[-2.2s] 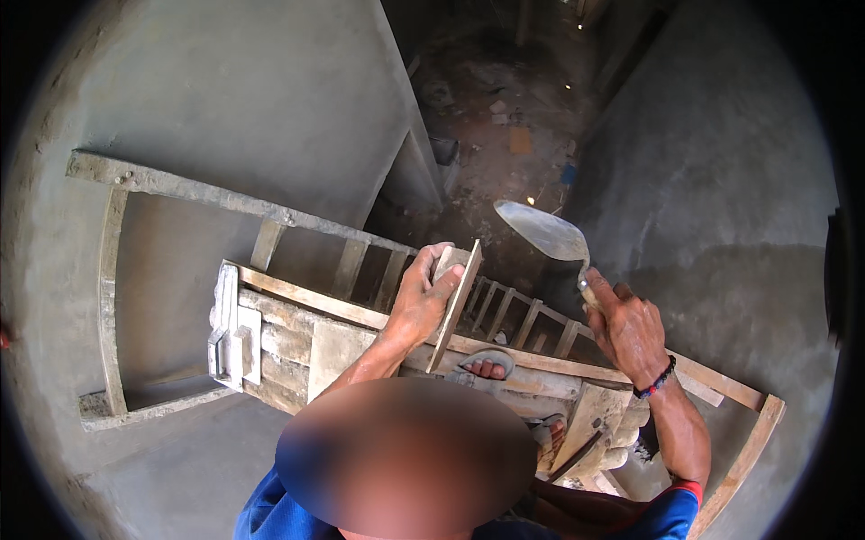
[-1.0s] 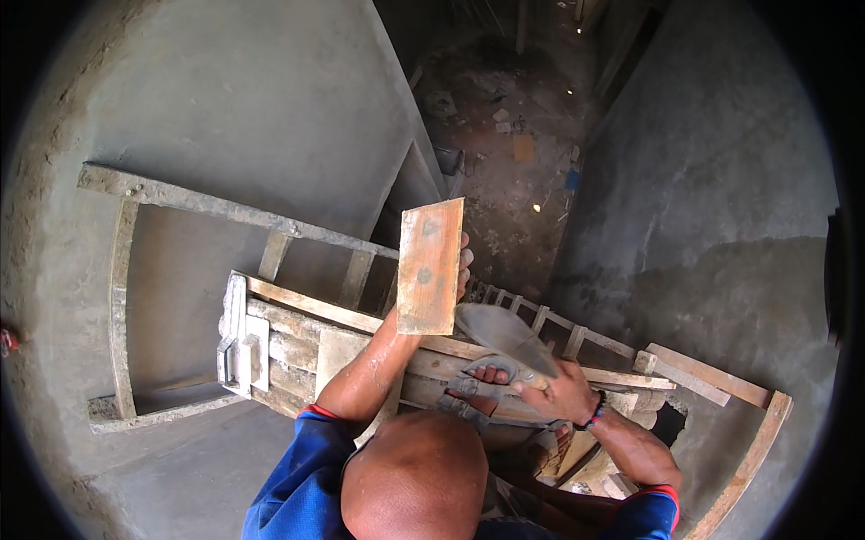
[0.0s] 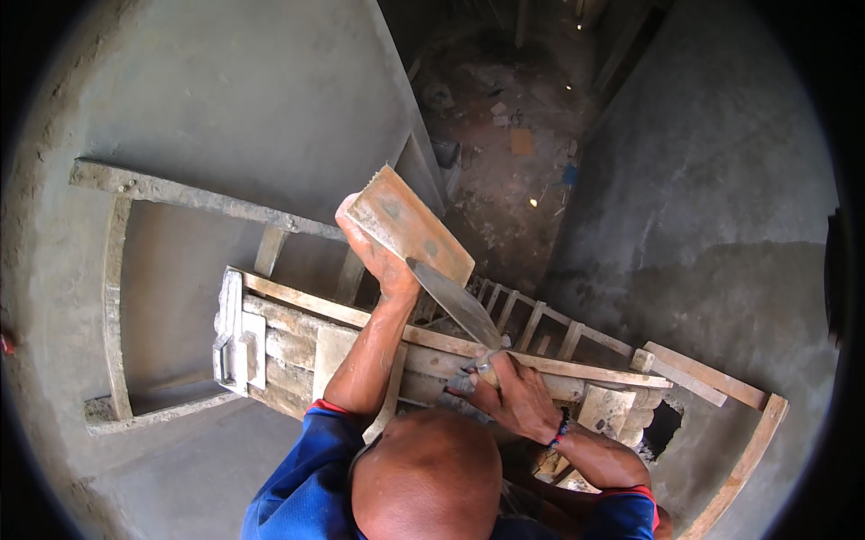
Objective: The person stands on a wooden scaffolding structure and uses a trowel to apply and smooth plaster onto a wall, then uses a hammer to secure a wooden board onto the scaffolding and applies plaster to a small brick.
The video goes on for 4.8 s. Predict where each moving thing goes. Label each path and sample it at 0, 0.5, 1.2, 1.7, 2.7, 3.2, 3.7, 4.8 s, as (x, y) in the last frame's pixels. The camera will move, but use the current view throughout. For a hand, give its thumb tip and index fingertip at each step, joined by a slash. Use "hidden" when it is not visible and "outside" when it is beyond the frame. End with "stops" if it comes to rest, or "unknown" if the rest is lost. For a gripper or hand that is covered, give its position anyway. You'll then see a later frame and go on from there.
steel trowel with wooden handle: (466, 313) (557, 234) (628, 233) (612, 241) (544, 310) (556, 287) (552, 291) (535, 343)
wooden plastering float: (411, 232) (466, 237) (541, 293) (500, 306) (493, 306) (495, 315) (472, 294) (480, 310)
left hand: (384, 212)/(367, 201) (415, 222)/(406, 212) (476, 322)/(476, 266) (498, 283)/(517, 291) (496, 314)/(489, 271) (501, 314)/(493, 283) (457, 271)/(503, 278) (472, 279)/(483, 271)
right hand: (481, 381)/(487, 354) (524, 302)/(525, 270) (591, 273)/(588, 269) (569, 305)/(575, 296) (578, 347)/(588, 336) (582, 336)/(589, 325) (559, 353)/(566, 338) (580, 373)/(583, 356)

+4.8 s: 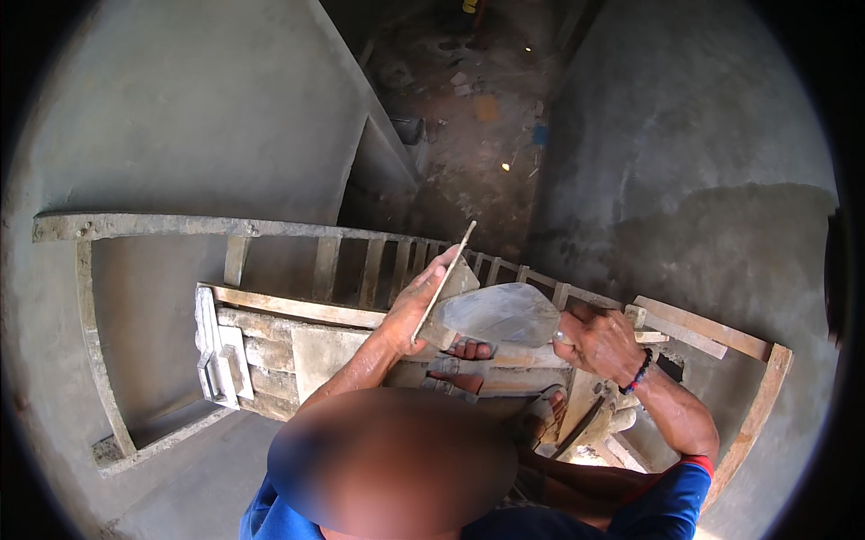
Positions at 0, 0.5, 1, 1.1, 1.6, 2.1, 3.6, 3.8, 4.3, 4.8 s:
steel trowel with wooden handle: (512, 316) (511, 284) (531, 259) (531, 258) (597, 214) (593, 227) (597, 224) (602, 219) (605, 217) (583, 220)
wooden plastering float: (447, 289) (457, 290) (484, 302) (488, 301) (524, 314) (521, 333) (526, 332) (526, 330) (516, 321) (494, 304)
left hand: (432, 258)/(447, 247) (428, 260)/(476, 267) (473, 293)/(501, 287) (478, 294)/(498, 292) (505, 300)/(516, 299) (507, 312)/(506, 310) (504, 316)/(509, 323) (506, 307)/(509, 315) (498, 296)/(500, 306) (483, 279)/(493, 281)
right hand: (564, 342)/(565, 324) (540, 344)/(546, 322) (542, 331)/(550, 313) (545, 326)/(552, 307) (559, 294)/(562, 270) (542, 310)/(554, 308) (546, 313)/(557, 306) (551, 302)/(561, 296) (557, 285)/(562, 283) (551, 297)/(557, 292)

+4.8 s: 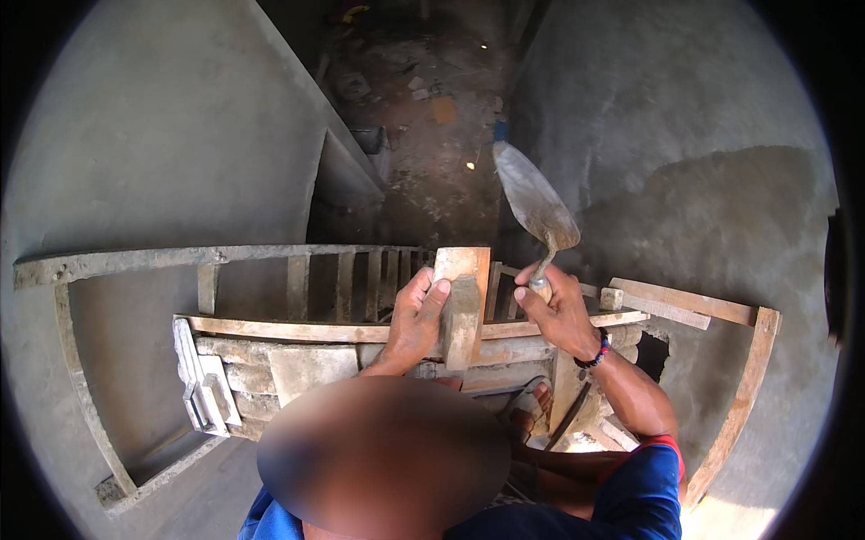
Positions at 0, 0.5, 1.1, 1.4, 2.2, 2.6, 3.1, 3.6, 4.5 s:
steel trowel with wooden handle: (542, 211) (486, 308) (477, 306) (480, 268) (467, 289) (487, 261) (460, 267) (468, 290) (480, 262)
wooden plastering float: (461, 305) (450, 283) (447, 298) (441, 298) (442, 307) (440, 288) stops
left hand: (446, 282)/(457, 282) (441, 284)/(446, 267) (435, 307)/(442, 284) (428, 293)/(432, 274) (422, 298)/(434, 275) (423, 276)/(431, 263) (434, 274)/(444, 269) stops
right hand: (518, 291)/(524, 285) (539, 338)/(537, 317) (525, 332)/(527, 306) (525, 312)/(528, 293) (510, 313)/(514, 289) (512, 309)/(515, 300) (510, 317)/(517, 303) (505, 330)/(506, 317) (500, 311)/(507, 298)

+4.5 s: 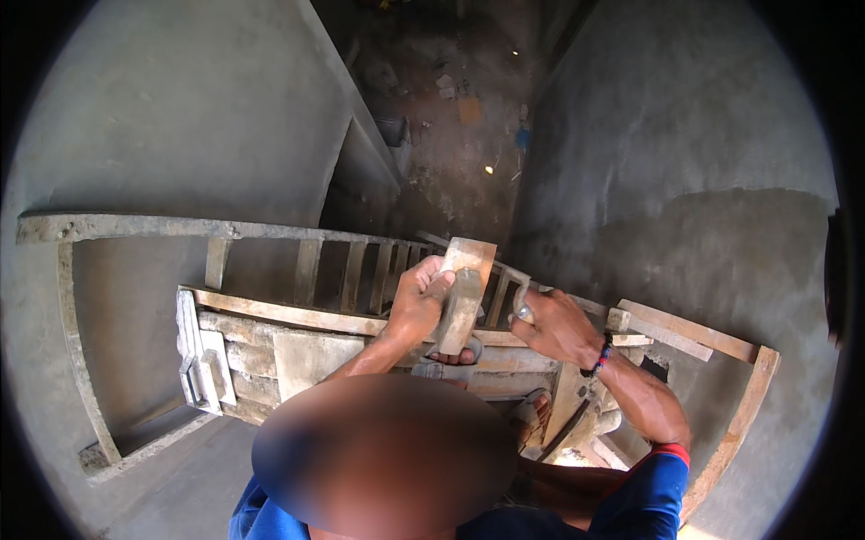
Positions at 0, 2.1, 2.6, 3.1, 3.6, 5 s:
steel trowel with wooden handle: (503, 269) (469, 264) (511, 272) (477, 254) (462, 257) (490, 245)
wooden plastering float: (462, 296) (432, 257) (427, 252) (427, 255) (427, 260) (420, 258)
left hand: (453, 273)/(462, 273) (407, 245)/(413, 235) (404, 243)/(405, 231) (401, 243)/(406, 235) (404, 247)/(409, 239) (395, 246)/(396, 236)
right hand: (517, 320)/(524, 308) (457, 335)/(464, 332) (460, 340)/(465, 330) (449, 334)/(455, 335) (441, 336)/(445, 339) (457, 317)/(462, 315)

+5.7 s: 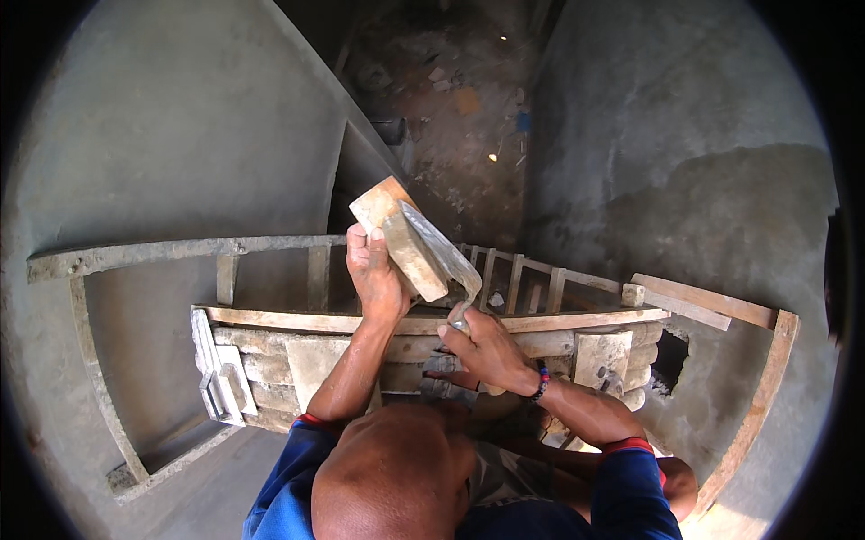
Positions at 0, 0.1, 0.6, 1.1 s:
steel trowel with wooden handle: (451, 259) (470, 246) (448, 263) (518, 207)
wooden plastering float: (401, 240) (403, 241) (387, 240) (424, 253)
left hand: (375, 228)/(380, 220) (370, 227)/(376, 220) (361, 231)/(364, 223) (394, 238)/(401, 234)
right hand: (443, 340)/(457, 335) (450, 329)/(465, 323) (453, 332)/(472, 332) (475, 287)/(479, 264)

